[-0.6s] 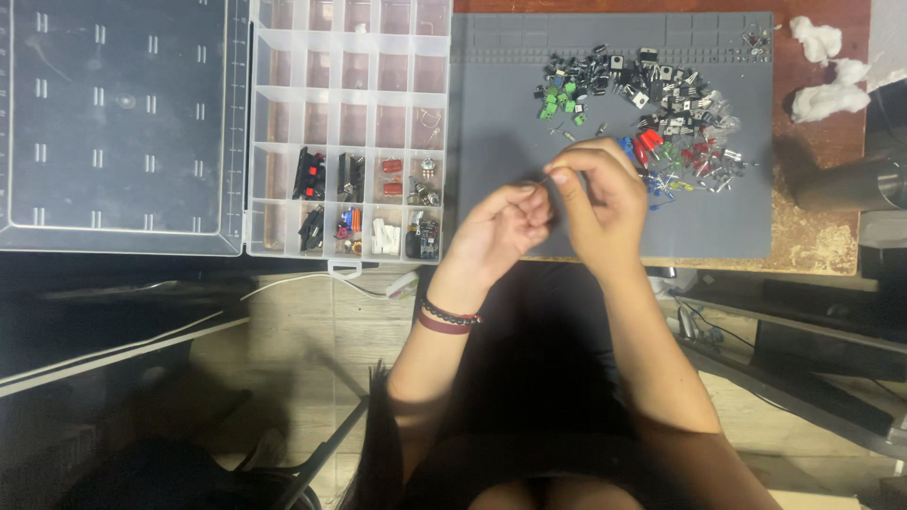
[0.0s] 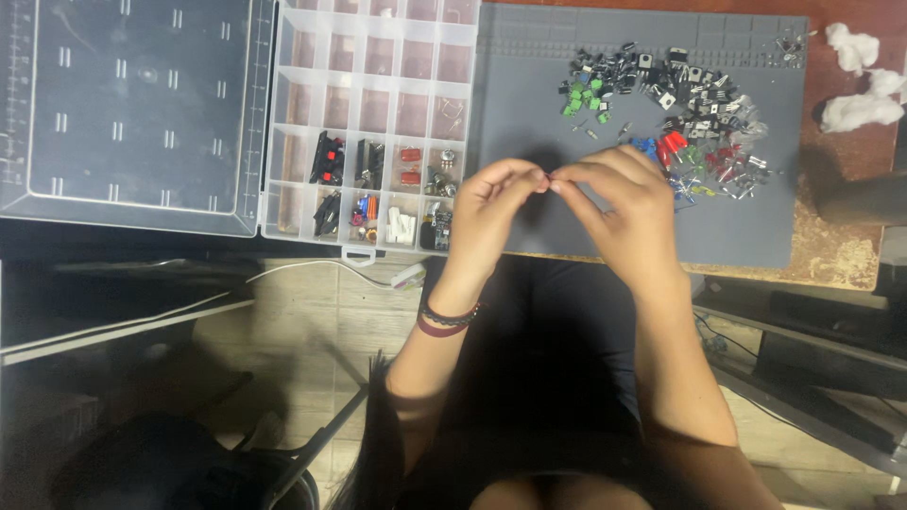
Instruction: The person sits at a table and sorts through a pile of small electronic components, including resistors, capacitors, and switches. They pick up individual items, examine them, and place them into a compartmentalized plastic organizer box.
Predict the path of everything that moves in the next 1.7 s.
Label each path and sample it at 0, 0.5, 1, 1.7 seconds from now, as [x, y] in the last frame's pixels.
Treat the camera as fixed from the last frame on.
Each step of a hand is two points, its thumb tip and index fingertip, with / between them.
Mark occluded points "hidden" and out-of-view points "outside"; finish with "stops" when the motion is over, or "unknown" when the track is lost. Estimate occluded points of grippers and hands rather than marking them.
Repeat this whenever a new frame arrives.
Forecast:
right hand: [554, 176]/[553, 175] [557, 165]/[559, 169] [558, 163]/[562, 183] [566, 163]/[574, 183]

